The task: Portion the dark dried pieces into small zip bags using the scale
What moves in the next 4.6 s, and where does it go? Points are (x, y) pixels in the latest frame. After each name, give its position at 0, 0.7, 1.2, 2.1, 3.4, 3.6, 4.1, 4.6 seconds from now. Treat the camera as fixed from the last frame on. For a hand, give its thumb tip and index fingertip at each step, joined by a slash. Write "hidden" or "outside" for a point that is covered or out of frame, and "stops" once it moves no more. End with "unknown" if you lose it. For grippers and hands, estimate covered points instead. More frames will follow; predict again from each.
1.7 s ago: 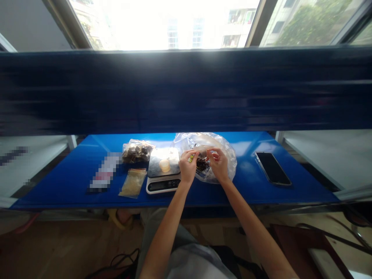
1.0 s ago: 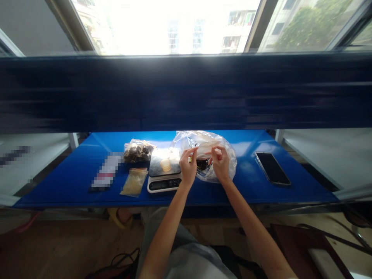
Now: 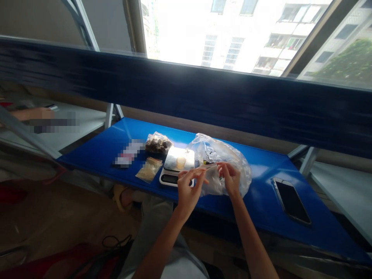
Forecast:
small clear zip bag: (210, 177) (202, 195) (201, 191) (197, 195) (204, 200) (206, 203) (208, 209) (203, 198)
left hand: (204, 172)/(208, 173) (196, 181)/(199, 186) (191, 179)/(196, 188) (188, 181)/(192, 184) (201, 194)/(200, 197) (199, 193)/(203, 200) (201, 185)/(204, 194) (202, 189)/(204, 190)
right hand: (222, 163)/(216, 166) (215, 180)/(211, 184) (211, 183)/(210, 188) (205, 190)/(201, 190) (210, 195)/(215, 209) (214, 196)/(219, 211) (210, 194)/(208, 199) (207, 191)/(206, 197)

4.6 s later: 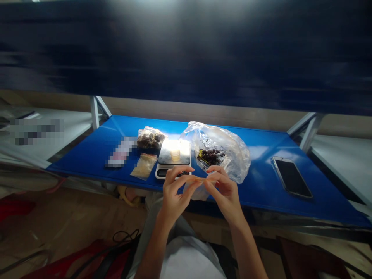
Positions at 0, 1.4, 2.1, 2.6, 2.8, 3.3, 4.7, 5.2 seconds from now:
small clear zip bag: (199, 188) (197, 189) (169, 170) (143, 166) stops
left hand: (198, 179)/(200, 180) (200, 174)/(201, 176) (176, 166)/(174, 156) (144, 162)/(142, 158) (145, 161)/(140, 154) (153, 169)/(146, 161) (150, 164)/(144, 159) (148, 169)/(148, 161)
right hand: (203, 181)/(203, 186) (208, 174)/(205, 182) (213, 170)/(213, 172) (204, 178)/(207, 182) (204, 178)/(207, 182) (204, 178)/(206, 182) (199, 178)/(199, 182) (197, 177)/(198, 180)

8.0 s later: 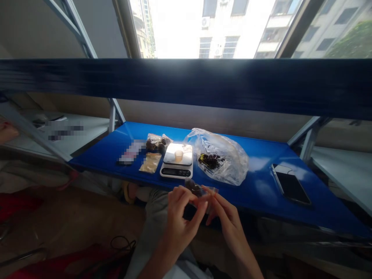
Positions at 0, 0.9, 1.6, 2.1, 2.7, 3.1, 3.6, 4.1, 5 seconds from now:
small clear zip bag: (200, 192) (192, 203) (193, 201) (197, 196) (197, 194) (196, 193) (193, 190) (193, 191) (203, 189)
left hand: (201, 201)/(198, 209) (192, 200)/(189, 210) (192, 193)/(190, 206) (199, 194)/(194, 204) (197, 193)/(196, 202) (197, 193)/(194, 204) (196, 193)/(196, 201) (195, 196)/(196, 206) (197, 199)/(197, 210)
right hand: (211, 198)/(201, 187) (190, 204)/(189, 208) (193, 203)/(190, 205) (197, 201)/(195, 206) (196, 203)/(198, 205) (196, 204)/(195, 204) (199, 199)/(196, 199) (198, 199)/(194, 197) (211, 191)/(208, 190)

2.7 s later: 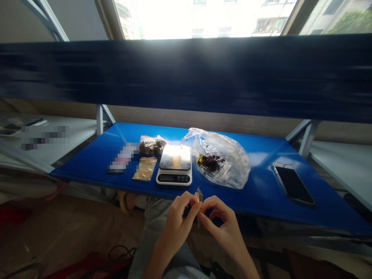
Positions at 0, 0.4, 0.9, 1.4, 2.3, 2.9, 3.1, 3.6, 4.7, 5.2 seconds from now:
small clear zip bag: (198, 201) (197, 200) (194, 197) (193, 198) (204, 194) (205, 195) (198, 193) (201, 196) (213, 175) (212, 146)
left hand: (198, 201)/(198, 210) (198, 201)/(196, 212) (197, 201)/(198, 210) (196, 204)/(198, 215) (199, 208)/(199, 220) (206, 208)/(204, 213) (205, 201)/(205, 210) (205, 200)/(206, 210) (205, 183)/(210, 184) (204, 148)/(198, 139)
right hand: (198, 212)/(199, 213) (197, 213)/(197, 213) (200, 208)/(198, 208) (200, 207)/(195, 206) (213, 197)/(209, 194) (207, 204)/(204, 199) (205, 207)/(201, 202) (212, 204)/(218, 192) (224, 169)/(217, 162) (219, 141)/(217, 136)

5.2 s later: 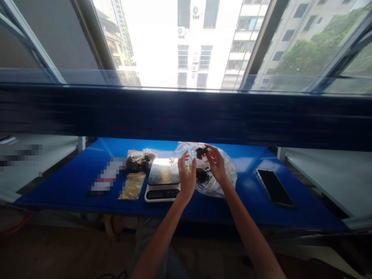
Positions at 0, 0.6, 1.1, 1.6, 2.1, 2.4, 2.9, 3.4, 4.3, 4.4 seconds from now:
small clear zip bag: (201, 157) (202, 162) (202, 162) (204, 164) (203, 163) (203, 163) (203, 164) (206, 162) (203, 163) (203, 163)
left hand: (193, 159)/(187, 151) (196, 156)/(197, 156) (198, 157)/(200, 156) (201, 158)/(202, 158) (199, 158)/(193, 153) (200, 160)/(194, 154) (199, 159)/(201, 159) (201, 159)/(201, 161) (198, 157)/(200, 158) (196, 158)/(199, 156)
right hand: (206, 152)/(204, 147) (209, 155)/(206, 152) (208, 156)/(205, 153) (209, 156)/(207, 153) (209, 155)/(209, 155) (208, 155)/(208, 156) (206, 158)/(206, 158) (212, 155)/(211, 155) stops

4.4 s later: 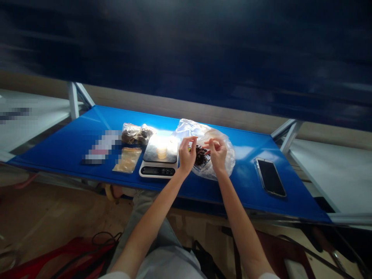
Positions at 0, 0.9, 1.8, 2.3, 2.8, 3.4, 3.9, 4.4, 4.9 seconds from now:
small clear zip bag: (202, 146) (182, 185) (179, 189) (181, 186) (182, 189) (181, 194) (184, 193) (180, 196) (180, 188)
left hand: (196, 139)/(199, 139) (173, 181)/(174, 182) (168, 182)/(169, 185) (174, 175)/(175, 180) (176, 178)/(178, 181) (179, 183)/(180, 188) (183, 182)/(183, 187) (186, 186)/(182, 188) (180, 182)/(179, 186)
right hand: (210, 139)/(209, 139) (183, 184)/(181, 187) (188, 178)/(188, 182) (191, 173)/(192, 178) (186, 180)/(186, 182) (183, 185)/(185, 186) (186, 186)/(186, 186) (185, 186)/(191, 191) (186, 185)/(187, 186)

